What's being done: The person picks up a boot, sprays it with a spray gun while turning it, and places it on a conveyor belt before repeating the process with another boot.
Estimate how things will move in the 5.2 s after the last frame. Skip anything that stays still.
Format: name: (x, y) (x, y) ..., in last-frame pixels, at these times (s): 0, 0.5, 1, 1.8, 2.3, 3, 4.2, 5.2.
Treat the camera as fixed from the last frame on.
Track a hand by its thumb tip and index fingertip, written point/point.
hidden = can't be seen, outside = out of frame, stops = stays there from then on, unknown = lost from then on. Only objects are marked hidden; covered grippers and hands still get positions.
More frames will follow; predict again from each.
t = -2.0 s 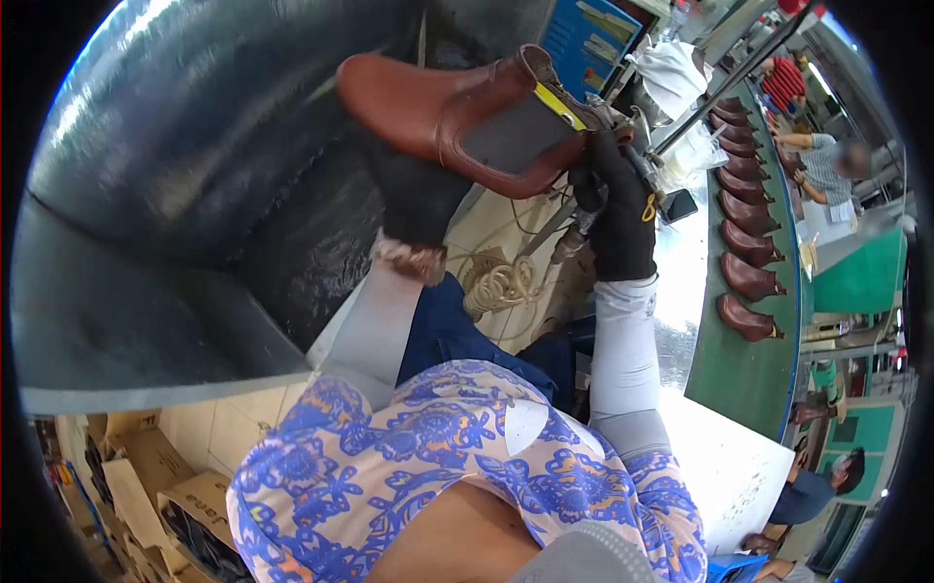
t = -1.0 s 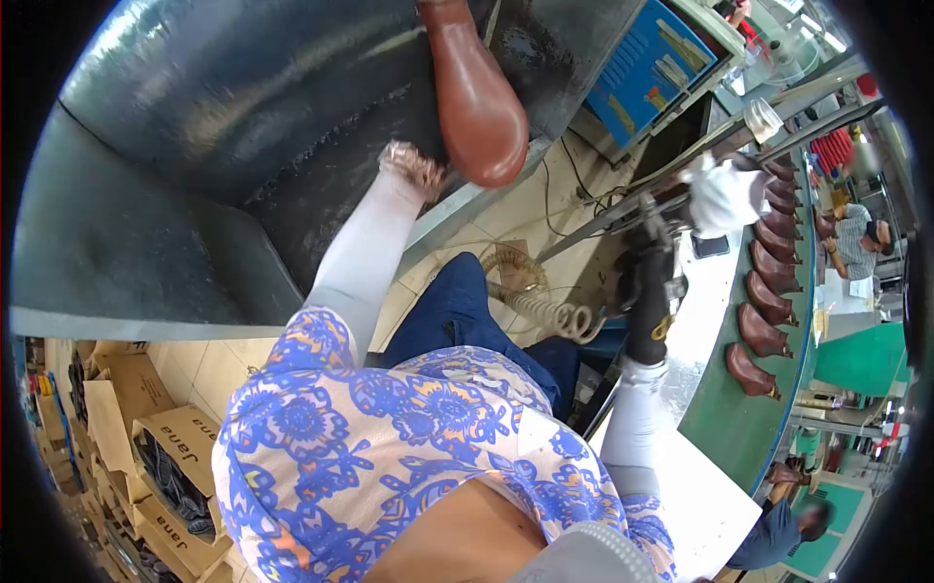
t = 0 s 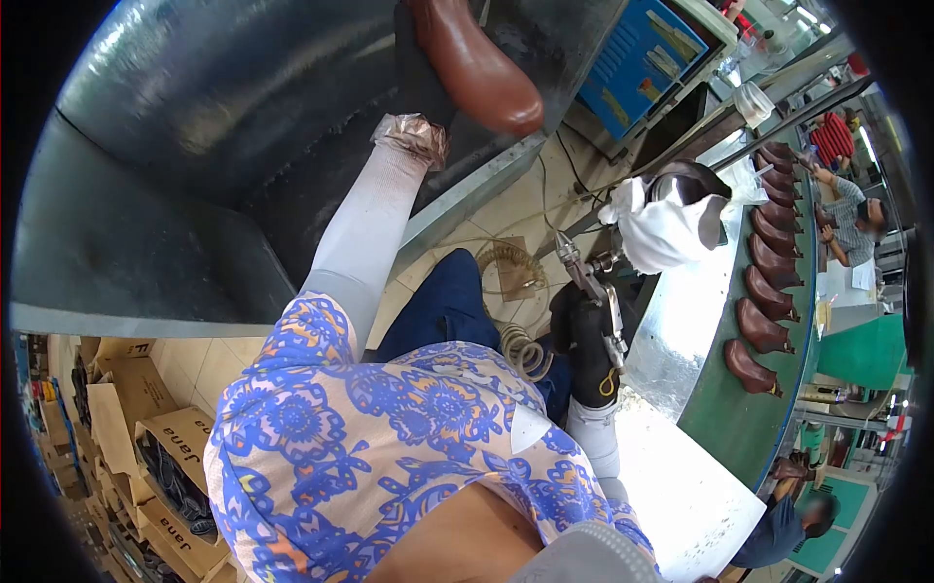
brown leather ankle boot: (474, 66) (445, 48) (459, 58) (455, 103) (428, 60) (421, 50) (502, 92) (644, 313)
spray gun with cloth-wrapped cup: (609, 265) (617, 233) (653, 209) (635, 217) (606, 198) (598, 202) (725, 271) (712, 344)
left hand: (402, 10)/outside (388, 34)/(409, 10) (377, 20)/outside (408, 26)/(459, 13) outside outside (479, 50)/(506, 33) (685, 287)/(696, 308)
right hand: (584, 298)/(573, 288) (574, 274)/(569, 270) (606, 257)/(602, 243) (619, 269)/(621, 255) (589, 243)/(592, 234) (583, 247)/(589, 238) (714, 279)/(698, 273) (708, 360)/(714, 378)

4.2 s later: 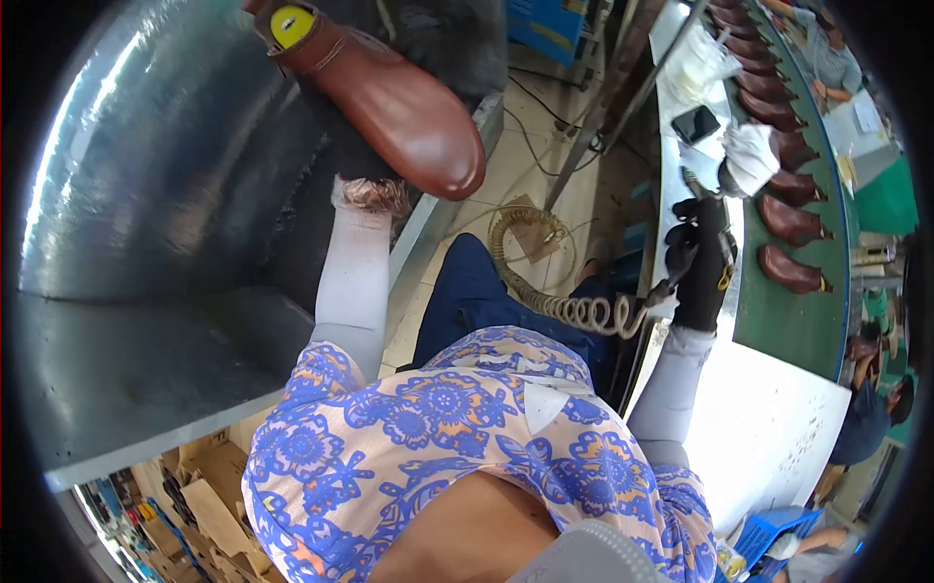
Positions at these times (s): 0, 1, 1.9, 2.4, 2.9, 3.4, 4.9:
brown leather ankle boot: (387, 105) (648, 260) (803, 452) stops
brown leather ankle boot: (791, 271) (791, 271) (791, 271) (786, 274) (808, 244) (604, 163) (408, 67)
spray gun with cloth-wrapped cup: (715, 192) (741, 263) (741, 263) (741, 263) (741, 263) (741, 263) (578, 235)
left hand: (320, 95)/(337, 60) (678, 222)/(702, 239) (689, 249)/(693, 239) (637, 218)/(642, 206) (612, 196)/(626, 173) (628, 174)/(667, 163) (340, 56)/(370, 40)
right hand: (704, 208)/(685, 204) (738, 286)/(753, 302) (832, 449)/(829, 463) (811, 276)/(819, 259) (837, 286)/(841, 276) (778, 270)/(801, 215) (569, 267)/(559, 249)

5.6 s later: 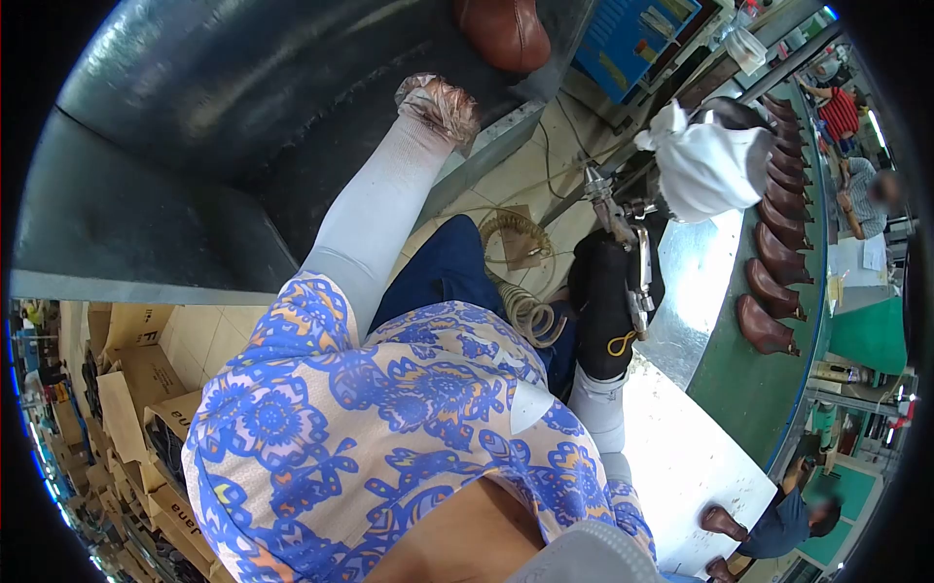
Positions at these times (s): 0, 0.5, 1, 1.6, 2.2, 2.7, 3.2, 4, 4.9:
brown leather ankle boot: (504, 32) (502, 30) (501, 27) (297, 125) (377, 35) (409, 10) (414, 10) outside (398, 30)
spray gun with cloth-wrapped cup: (636, 219) (622, 224) (687, 162) (642, 31) (587, 42) (550, 118) (573, 126) (594, 131) (632, 78)
left hand: outside outside outside (284, 118)/(277, 136) (349, 43)/(380, 62) outside outside outside (364, 8)/outside
right hand: (612, 243)/(608, 238) (600, 254)/(598, 243) (645, 202)/(636, 179) (626, 33)/(609, 19) (574, 80)/(559, 82) (537, 164)/(529, 162) (554, 178)/(546, 181) (561, 191)/(557, 168) (633, 105)/(611, 113)

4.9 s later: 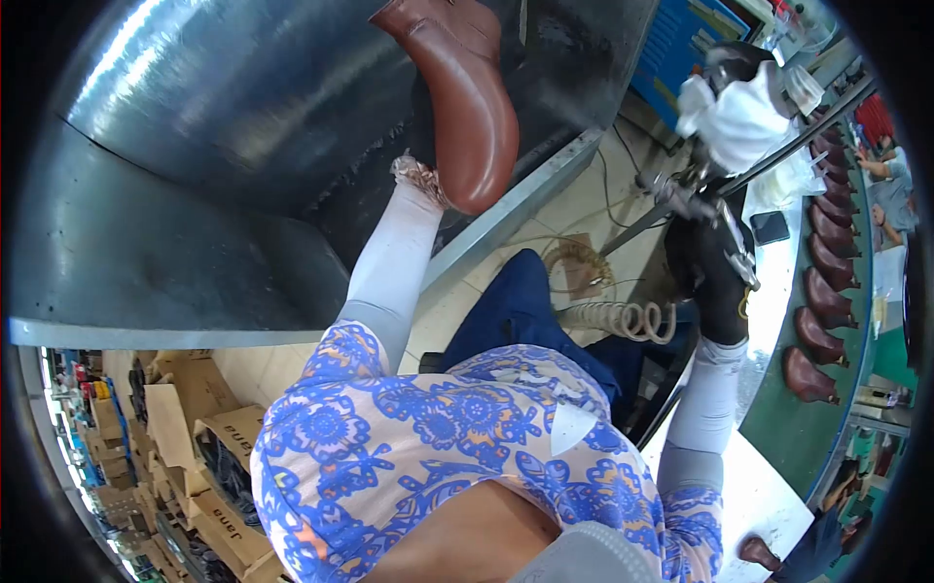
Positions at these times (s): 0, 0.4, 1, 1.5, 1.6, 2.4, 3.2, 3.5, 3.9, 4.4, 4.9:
brown leather ankle boot: (461, 99) (458, 104) (454, 80) (456, 76) (457, 76) (492, 64) (642, 151) (704, 229) (748, 357) (764, 485) (789, 500)
spray gun with cloth-wrapped cup: (703, 201) (696, 200) (654, 253) (649, 248) (650, 247) (691, 269) (780, 348) (771, 358) stops
left hand: (425, 79)/(461, 65) (445, 96)/(478, 80) (401, 27)/(432, 9) (380, 10)/outside (381, 8)/outside outside (640, 108)/(652, 98) (734, 218)/(740, 210) (795, 352)/(795, 351) (785, 406)/(777, 416) (732, 267)/(732, 276)
right hand: (701, 228)/(679, 225) (691, 236)/(684, 228) (638, 302)/(653, 285) (633, 293)/(651, 275) (633, 292)/(653, 275) (667, 310)/(685, 294) (780, 332)/(774, 331) (763, 343)/(764, 346) (772, 387)/(781, 406) (796, 492)/(784, 500) (822, 502)/(825, 512)

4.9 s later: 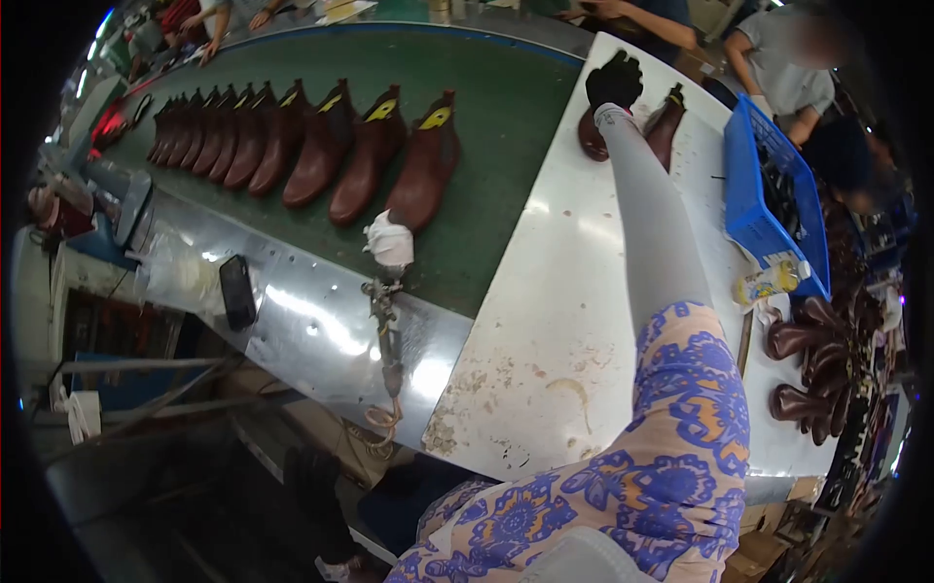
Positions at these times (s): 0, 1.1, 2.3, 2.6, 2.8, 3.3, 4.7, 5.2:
brown leather ankle boot: (595, 128) (612, 104) (612, 104) (612, 104) (612, 104) hidden hidden hidden
brown leather ankle boot: (423, 168) (237, 444) outside outside outside outside outside outside
spray gun with cloth-wrapped cup: (384, 294) (384, 294) (274, 510) outside outside outside (244, 567) (168, 579)
left hand: (283, 487)/(293, 452) (338, 508)/(296, 461) outside outside outside outside outside outside
right hand: (598, 70)/(613, 56) (350, 497)/(262, 437) (317, 534)/(307, 524) outside outside outside outside outside

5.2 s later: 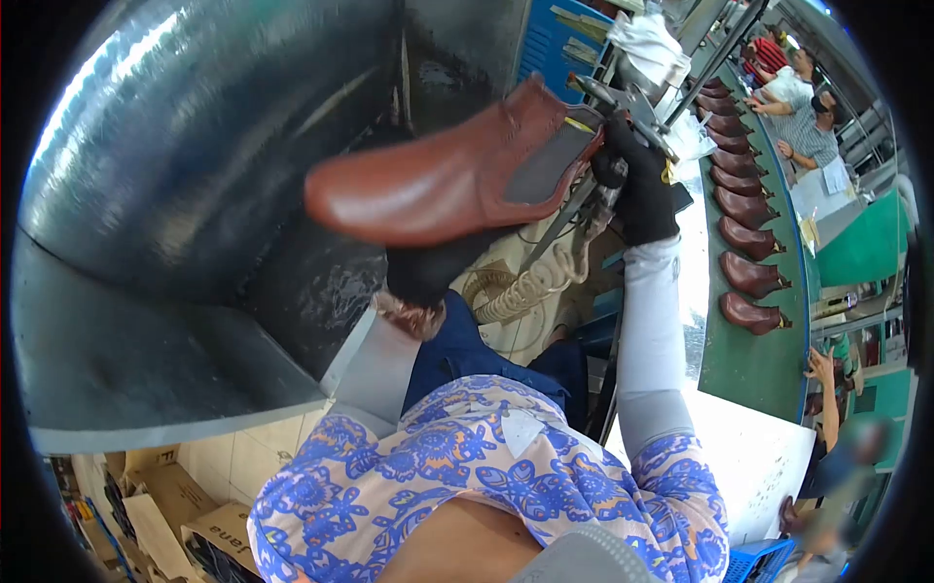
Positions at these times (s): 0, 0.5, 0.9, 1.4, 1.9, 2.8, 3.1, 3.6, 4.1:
brown leather ankle boot: (455, 172) (444, 233) (380, 128) (390, 119) (399, 117) (365, 112) (389, 123) (371, 152) (371, 151)
spray gun with cloth-wrapped cup: (630, 102) (582, 66) (566, 219) (553, 246) (566, 258) (594, 225) (556, 255) (564, 228) (572, 222)
left hand: (423, 183)/(477, 157) (457, 213)/(479, 203) (316, 114)/(340, 87) (316, 95)/(338, 68) (316, 88)/(336, 63) (336, 115)/(338, 84) (302, 106)/(339, 69) (330, 131)/(374, 108) (301, 112)/(340, 82)
right hand: (617, 123)/(601, 120) (575, 82)/(554, 101) (557, 248)/(542, 250) (542, 282)/(533, 280) (552, 302)/(539, 289) (561, 269)/(559, 257) (561, 288)/(555, 266) (584, 246)/(578, 221) (573, 258)/(569, 245)

